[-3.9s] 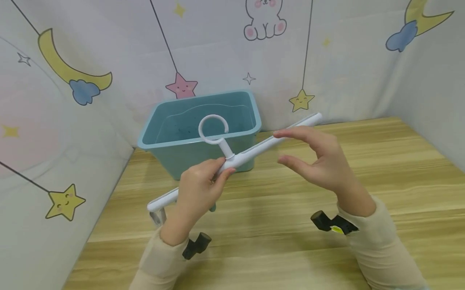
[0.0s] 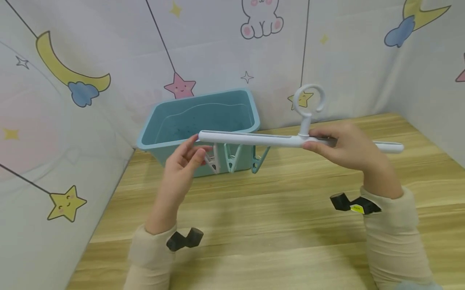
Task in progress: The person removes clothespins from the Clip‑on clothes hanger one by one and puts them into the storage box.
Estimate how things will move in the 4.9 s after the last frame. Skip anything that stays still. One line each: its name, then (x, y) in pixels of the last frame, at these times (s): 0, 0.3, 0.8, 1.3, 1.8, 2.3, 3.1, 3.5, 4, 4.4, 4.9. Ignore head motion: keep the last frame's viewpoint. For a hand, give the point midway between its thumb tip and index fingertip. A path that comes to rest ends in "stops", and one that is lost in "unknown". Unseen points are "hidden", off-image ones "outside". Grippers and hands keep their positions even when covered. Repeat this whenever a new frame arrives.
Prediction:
white clip-on hanger: (302, 141) (302, 142) (298, 144) (296, 145) (296, 146) (296, 147) (302, 140) (312, 134) stops
grey clothespin: (213, 161) (211, 163) (206, 167) (203, 163) (199, 165) (196, 163) (195, 155) (186, 140) (180, 119) (185, 120) (191, 125)
mint green clothespin: (232, 160) (234, 161) (240, 167) (238, 168) (238, 168) (238, 167) (239, 157) (246, 150) stops
teal clothespin: (259, 160) (258, 161) (256, 165) (255, 166) (254, 166) (253, 166) (262, 161) (270, 153) stops
left hand: (199, 142) (213, 148) (212, 155) (209, 155) (210, 155) (209, 161) (206, 147) (195, 134) (188, 114) (192, 113) (196, 120)
right hand: (301, 148) (300, 147) (296, 149) (295, 150) (295, 152) (294, 152) (299, 146) (308, 139) stops

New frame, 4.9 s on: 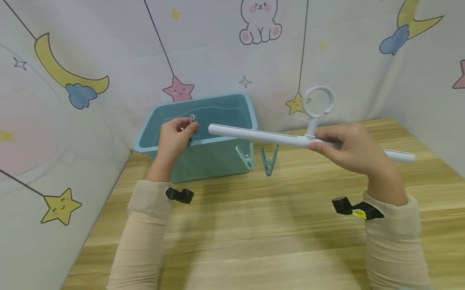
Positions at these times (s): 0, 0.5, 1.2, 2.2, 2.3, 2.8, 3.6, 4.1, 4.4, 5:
mint green clothespin: (246, 158) (246, 158) (246, 156) (243, 158) (242, 159) (241, 161) (240, 162) (239, 162) (238, 162) (235, 160)
left hand: (195, 124) (193, 124) (208, 139) (242, 153) stops
right hand: (307, 148) (307, 148) (306, 147) (301, 149) (301, 149) (301, 151) (301, 151) (302, 152) (300, 152) (297, 151)

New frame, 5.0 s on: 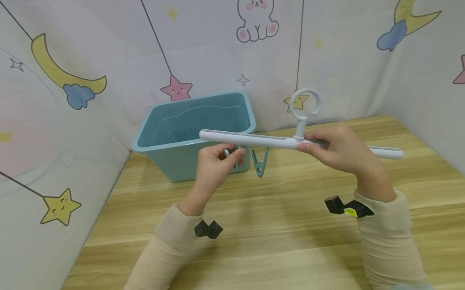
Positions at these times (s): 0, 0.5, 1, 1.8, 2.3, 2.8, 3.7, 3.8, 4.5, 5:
white clip-on hanger: (298, 143) (298, 142) (299, 141) (299, 137) (309, 129) (312, 128) (311, 130) stops
mint green clothespin: (232, 159) (232, 153) (236, 148) (232, 144) (226, 131) (212, 117) (218, 122) (218, 122) hidden hidden
teal clothespin: (259, 163) (258, 161) (259, 159) (260, 156) (268, 143) stops
left hand: (240, 152) (240, 150) (238, 146) (238, 141) (233, 129) (220, 113) (218, 124) (218, 125) (228, 126) (257, 140)
right hand: (295, 149) (293, 149) (295, 148) (296, 144) (306, 136) (309, 135) (308, 137) stops

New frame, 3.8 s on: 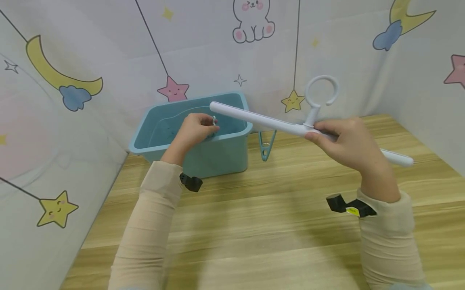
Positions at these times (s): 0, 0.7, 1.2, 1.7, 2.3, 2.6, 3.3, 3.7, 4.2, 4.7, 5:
white clip-on hanger: (306, 130) (306, 130) (305, 131) (300, 133) (294, 137) (293, 139) (291, 141) stops
teal clothespin: (266, 147) (265, 146) (264, 146) (261, 150) (257, 157) (255, 159) (253, 163) (254, 163) (252, 159) (249, 148) (253, 147)
left hand: (215, 126) (224, 127) (254, 141) (259, 140) (261, 146) (260, 148) (261, 152) (261, 153) (260, 149) (259, 148) (255, 149)
right hand: (304, 138) (304, 137) (302, 138) (297, 139) (290, 143) (290, 145) (288, 148) stops

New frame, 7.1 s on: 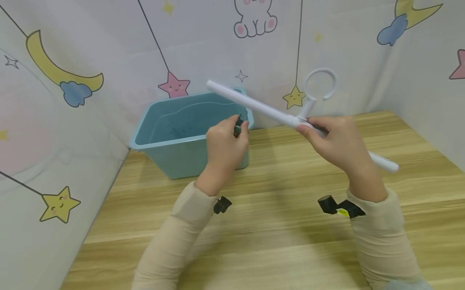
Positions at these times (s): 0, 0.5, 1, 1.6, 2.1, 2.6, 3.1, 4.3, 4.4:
white clip-on hanger: (300, 123) (304, 122) (303, 122) (301, 125) (296, 129) (285, 143) (280, 168) (275, 199) (275, 199)
teal clothespin: (238, 126) (210, 111) (205, 111) hidden hidden hidden hidden hidden hidden
left hand: (241, 121) (218, 106) (210, 109) (211, 117) (207, 118) (184, 116) (198, 136) (219, 178) unknown
right hand: (296, 131) (300, 130) (300, 131) (298, 132) (294, 136) (283, 150) (278, 173) (275, 204) (276, 204)

